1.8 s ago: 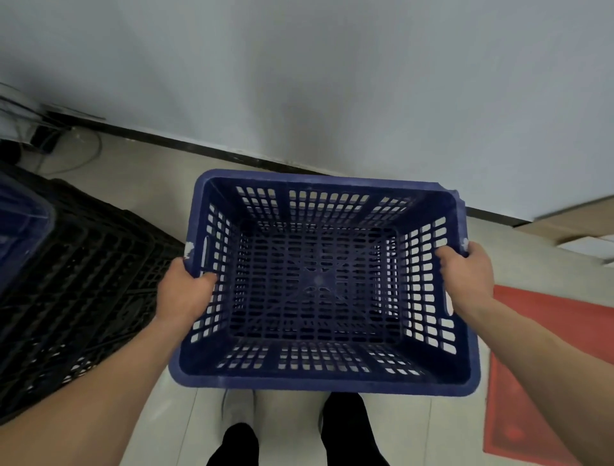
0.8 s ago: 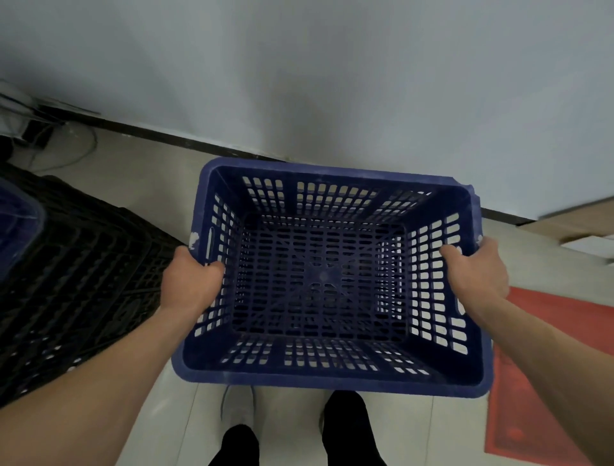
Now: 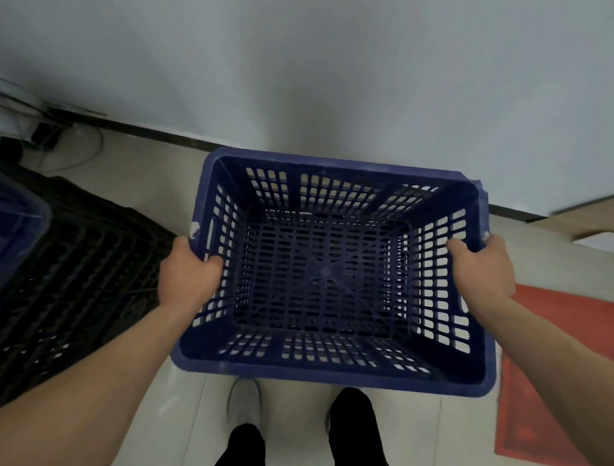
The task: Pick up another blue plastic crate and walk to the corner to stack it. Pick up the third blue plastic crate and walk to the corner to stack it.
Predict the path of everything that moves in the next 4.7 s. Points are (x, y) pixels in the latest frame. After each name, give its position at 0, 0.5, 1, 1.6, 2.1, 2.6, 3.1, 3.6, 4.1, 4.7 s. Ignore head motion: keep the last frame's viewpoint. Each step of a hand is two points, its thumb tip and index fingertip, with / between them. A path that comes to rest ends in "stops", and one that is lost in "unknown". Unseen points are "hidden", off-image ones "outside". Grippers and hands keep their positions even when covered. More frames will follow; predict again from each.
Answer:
blue plastic crate: (331, 272) (332, 278) (328, 296) (296, 368) (296, 368) (296, 368) hidden hidden hidden hidden
left hand: (212, 255)/(202, 250) (215, 268)/(201, 262) (215, 282)/(195, 263) (70, 354)/(33, 272) outside unknown
right hand: (453, 239)/(472, 242) (446, 247)/(476, 243) (442, 277)/(477, 270) (378, 272)/(425, 192) (128, 366)/(50, 84) unknown

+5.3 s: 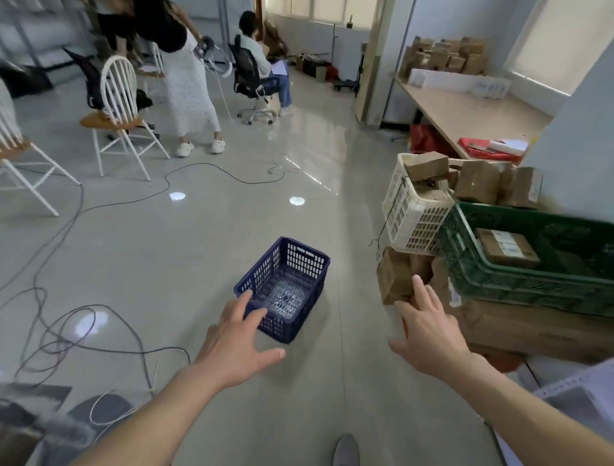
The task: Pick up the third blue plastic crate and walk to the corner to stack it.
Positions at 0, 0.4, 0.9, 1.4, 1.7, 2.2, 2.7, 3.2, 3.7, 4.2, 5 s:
blue plastic crate: (284, 289) (284, 289) (284, 289) (284, 289) (284, 289) (284, 290) (286, 273) (289, 274) (282, 291) (284, 280) (288, 213)
left hand: (286, 350)/(265, 305) (282, 266)/(258, 244) (276, 237)/(253, 223) (257, 237)/(242, 233) (262, 266)/(249, 270) (267, 294)/(253, 307) (259, 258)/(251, 263) (255, 271)/(248, 270) (245, 282)/(236, 281) (244, 270)/(239, 272) (239, 186)/(238, 190)
right hand: (388, 336)/(396, 305) (355, 251)/(354, 218) (336, 214)/(333, 191) (316, 216)/(315, 201) (309, 237)/(306, 226) (307, 261)/(307, 247) (318, 269)/(328, 260) (321, 260)/(327, 259) (318, 269)/(322, 267) (319, 257)/(322, 257) (338, 182)/(343, 192)

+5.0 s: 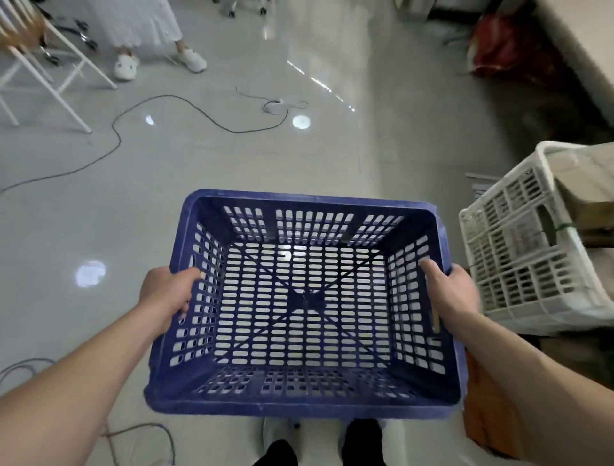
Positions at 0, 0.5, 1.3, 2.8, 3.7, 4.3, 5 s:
blue plastic crate: (307, 304) (363, 347) outside outside hidden hidden hidden
left hand: (195, 276)/(195, 283) (220, 264)/(218, 284) (302, 307)/(291, 330) outside unknown
right hand: (424, 259)/(430, 276) (579, 308)/(530, 331) outside unknown

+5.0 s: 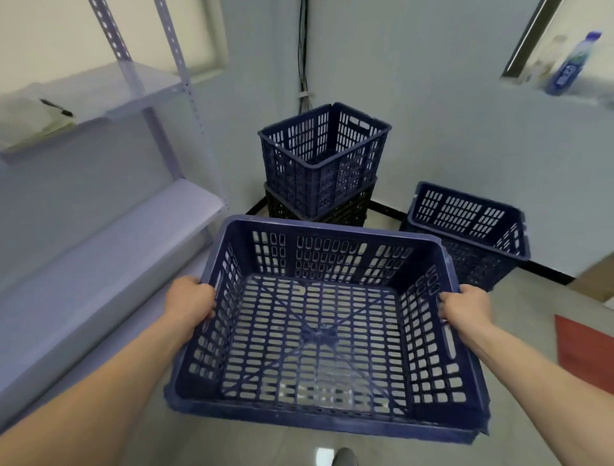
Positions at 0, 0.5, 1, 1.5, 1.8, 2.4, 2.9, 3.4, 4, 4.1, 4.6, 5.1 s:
blue plastic crate: (324, 330) (392, 283) (439, 249) (469, 235) (481, 231) (478, 225) (476, 224) (474, 219) (473, 210) (473, 211) (476, 208) (476, 205)
left hand: (203, 298)/(212, 292) (309, 230)/(315, 228) (376, 181)/(379, 183) (415, 172)/(418, 170) (431, 173)/(432, 173) (441, 168)/(438, 172) (437, 167)/(433, 166) (437, 165)/(435, 164) (440, 159)/(434, 157) (439, 161)/(435, 161) (440, 157)/(439, 157) (440, 156)/(439, 157)
right hand: (443, 302)/(440, 305) (512, 250)/(514, 252) (557, 223)/(557, 228) (586, 204)/(585, 208) (596, 192)/(595, 197) (572, 192)/(572, 195) (559, 197)/(568, 184) (560, 184)/(563, 178) (562, 176)/(563, 172) (562, 178)/(561, 179) (559, 171)/(560, 178) (562, 171)/(561, 175)

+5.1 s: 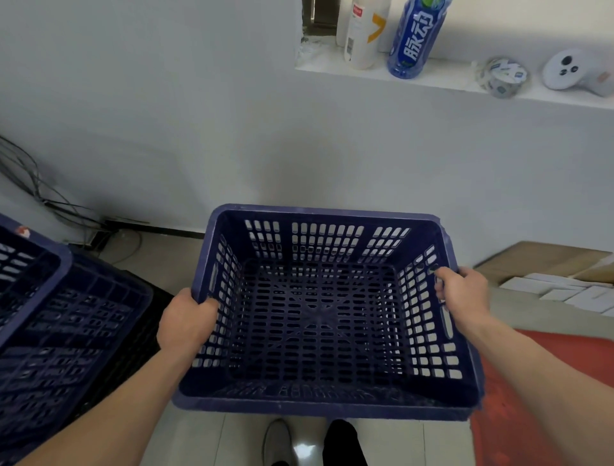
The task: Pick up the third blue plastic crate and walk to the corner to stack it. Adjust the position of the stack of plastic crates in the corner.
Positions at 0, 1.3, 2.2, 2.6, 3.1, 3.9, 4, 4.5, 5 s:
blue plastic crate: (324, 312) (326, 320) (271, 310) stops
stack of blue and black plastic crates: (62, 331) (62, 331) (62, 331) (62, 331) (35, 325) (55, 333) (55, 334) (52, 373) (35, 403)
left hand: (211, 298)/(208, 300) (213, 317)/(204, 295) outside outside outside outside outside outside outside
right hand: (438, 273)/(438, 280) (421, 296)/(447, 286) (100, 296)/(93, 215) outside outside (58, 261)/(25, 219) (63, 268)/(32, 224) (82, 404)/(83, 345) outside/(75, 418)

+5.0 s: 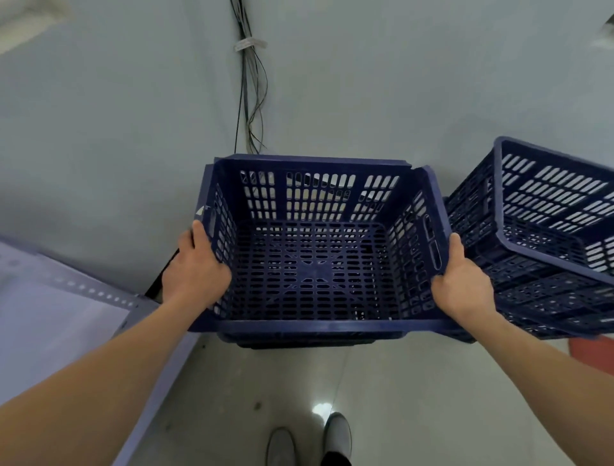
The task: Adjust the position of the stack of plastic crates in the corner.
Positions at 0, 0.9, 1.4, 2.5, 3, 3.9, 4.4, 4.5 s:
blue plastic crate: (547, 226) (547, 226) (547, 226) (547, 226) (547, 226) (547, 226) (547, 226) (575, 234)
stack of blue and black plastic crates: (317, 252) (314, 254) (316, 256) (309, 276) (306, 278) (404, 280) stops
left hand: (221, 261)/(195, 220) (218, 289)/(185, 243) (211, 282)/(187, 236) (180, 284)/(169, 237) (178, 287)/(170, 237) (447, 273)/(420, 222) (544, 212)/(518, 182) (543, 211)/(516, 188)
right hand: (439, 276)/(458, 232) (439, 274)/(454, 226) (439, 290)/(461, 241) (419, 353)/(455, 306) (418, 347)/(455, 298) outside outside outside

